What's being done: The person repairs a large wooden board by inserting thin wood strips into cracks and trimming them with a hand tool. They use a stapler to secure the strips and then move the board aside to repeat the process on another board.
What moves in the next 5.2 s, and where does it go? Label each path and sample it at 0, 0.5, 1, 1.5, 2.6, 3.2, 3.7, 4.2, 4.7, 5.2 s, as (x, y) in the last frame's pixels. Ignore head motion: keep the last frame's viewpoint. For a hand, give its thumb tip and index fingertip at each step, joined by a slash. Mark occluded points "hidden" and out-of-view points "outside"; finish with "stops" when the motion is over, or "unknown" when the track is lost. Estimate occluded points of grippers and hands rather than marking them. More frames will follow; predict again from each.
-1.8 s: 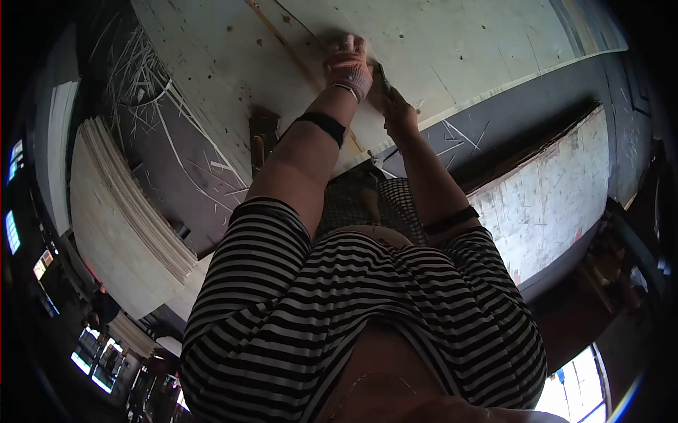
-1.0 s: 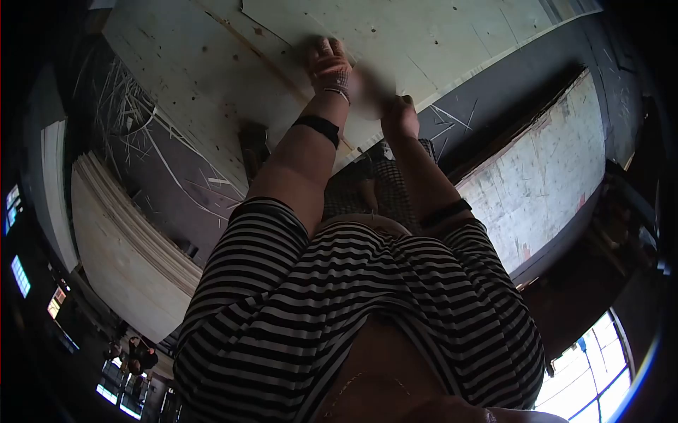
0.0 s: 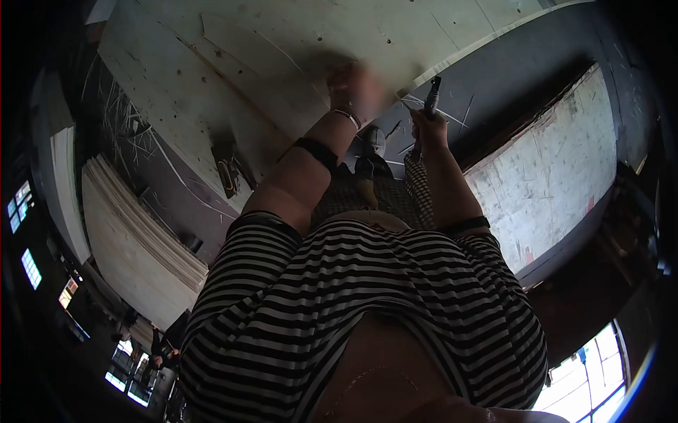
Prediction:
dark utility knife: (429, 106) (419, 97) (466, 59) (406, 135) (501, 40) (473, 159) (462, 172) (378, 93) (284, 124) (252, 100)
metal stapler with yellow handle: (228, 171) (228, 171) (228, 171) (227, 170) (236, 138) (364, 89) (366, 84) (321, 142) (195, 270) (154, 234)
long tapered veneer piece: (265, 58) (265, 58) (265, 58) (265, 58) (265, 58) (265, 58) (265, 58) (265, 58) (267, 93) (238, 61)
short wood sliver: (406, 103) (406, 100) (431, 57) hidden hidden hidden hidden hidden hidden hidden
left hand: (380, 86)/(366, 73) (386, 86)/(365, 70) (383, 87)/(363, 67) (252, 166)/(226, 164) (245, 150)/(239, 145) (354, 99)/(354, 80) (366, 98)/(356, 73) (314, 154)/(311, 134) (201, 274)/(201, 273) (161, 240)/(157, 230)
right hand: (411, 111)/(415, 116) (400, 102)/(405, 108) (437, 63)/(442, 64) (391, 148)/(401, 151) (492, 48)/(498, 47) (458, 162)/(462, 163) (446, 176)/(447, 177) (368, 113)/(379, 103) (273, 137)/(285, 141) (241, 106)/(254, 105)

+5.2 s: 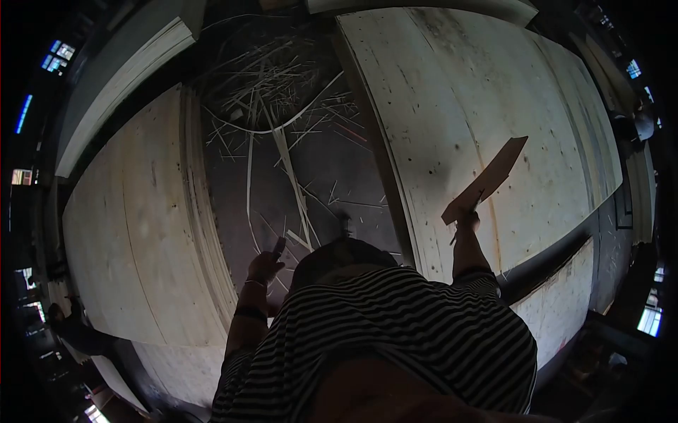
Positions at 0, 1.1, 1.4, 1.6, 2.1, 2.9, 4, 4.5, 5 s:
dark utility knife: (471, 209) (394, 43) (393, 30) (385, 21) (390, 19) (431, 26) (475, 52) (458, 42) (412, 5)
metal stapler with yellow handle: (276, 252) (299, 12) outside outside outside (479, 30) stops
long tapered veneer piece: (487, 180) (419, 39) (421, 31) (413, 24) (421, 32) (454, 49) (456, 55) stops
thin wood strip: hidden hidden hidden hidden hidden hidden (490, 61) (481, 52) (418, 10)
left hand: (284, 265)/(278, 250) (297, 9)/(290, 13) outside outside outside (476, 28)/(489, 31) (437, 18)/(446, 28) (487, 51)/(490, 56) (422, 18)/(422, 23)
right hand: (459, 206)/(465, 212) (388, 38)/(391, 40) (393, 25)/(392, 29) (386, 17)/(383, 19) (392, 15)/(390, 17) (434, 22)/(427, 24) (470, 45)/(467, 51) (454, 36)/(452, 41) (420, 6)/(417, 9)

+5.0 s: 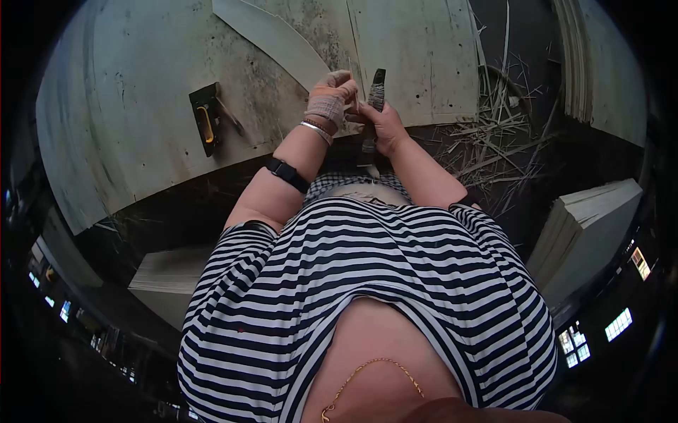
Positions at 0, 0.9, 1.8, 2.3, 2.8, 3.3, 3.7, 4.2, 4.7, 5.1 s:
dark utility knife: (374, 106) (445, 133) (443, 122) (443, 113) (484, 136) (446, 129) (430, 132) (436, 125) (438, 125) (447, 131)
metal stapler with yellow handle: (208, 119) (208, 119) (208, 119) (208, 119) (208, 119) (208, 119) (208, 108) (392, 96) (426, 104) (431, 109)
thin wood strip: (357, 100) (431, 122) (431, 115) hidden hidden hidden hidden hidden hidden hidden
left hand: (352, 79)/(349, 74) (422, 118)/(430, 108) (436, 119)/(431, 99) (437, 121)/(432, 96) (437, 117)/(428, 93) (276, 104)/(254, 96) (239, 111)/(201, 114) (385, 110)/(380, 98) (422, 105)/(418, 94) (422, 109)/(415, 99)
right hand: (359, 102)/(361, 100) (431, 132)/(436, 133) (429, 124)/(435, 124) (435, 119)/(445, 118) (473, 128)/(478, 135) (428, 121)/(436, 130) (428, 112)/(430, 123) (426, 113)/(426, 126) (430, 116)/(426, 127) (437, 121)/(436, 128)

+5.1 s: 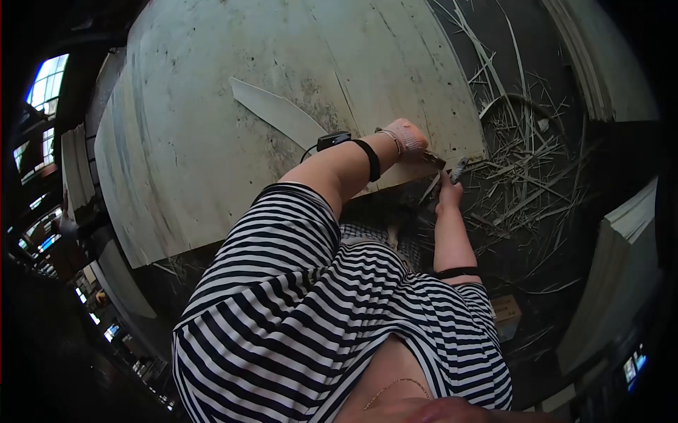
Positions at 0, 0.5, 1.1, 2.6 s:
dark utility knife: (454, 176) (415, 154) (319, 144) (255, 324)
metal stapler with yellow handle: (427, 158) (349, 208) (328, 301) (342, 364)
long tapered veneer piece: (281, 114) (281, 114) (288, 121) (262, 326)
left hand: (417, 160)/(410, 152) (338, 223)/(337, 213) (338, 310)/(332, 307) (343, 362)/(349, 361)
right hand: (442, 168)/(443, 175) (401, 162)/(414, 157) (327, 167)/(333, 143) (263, 323)/(259, 318)

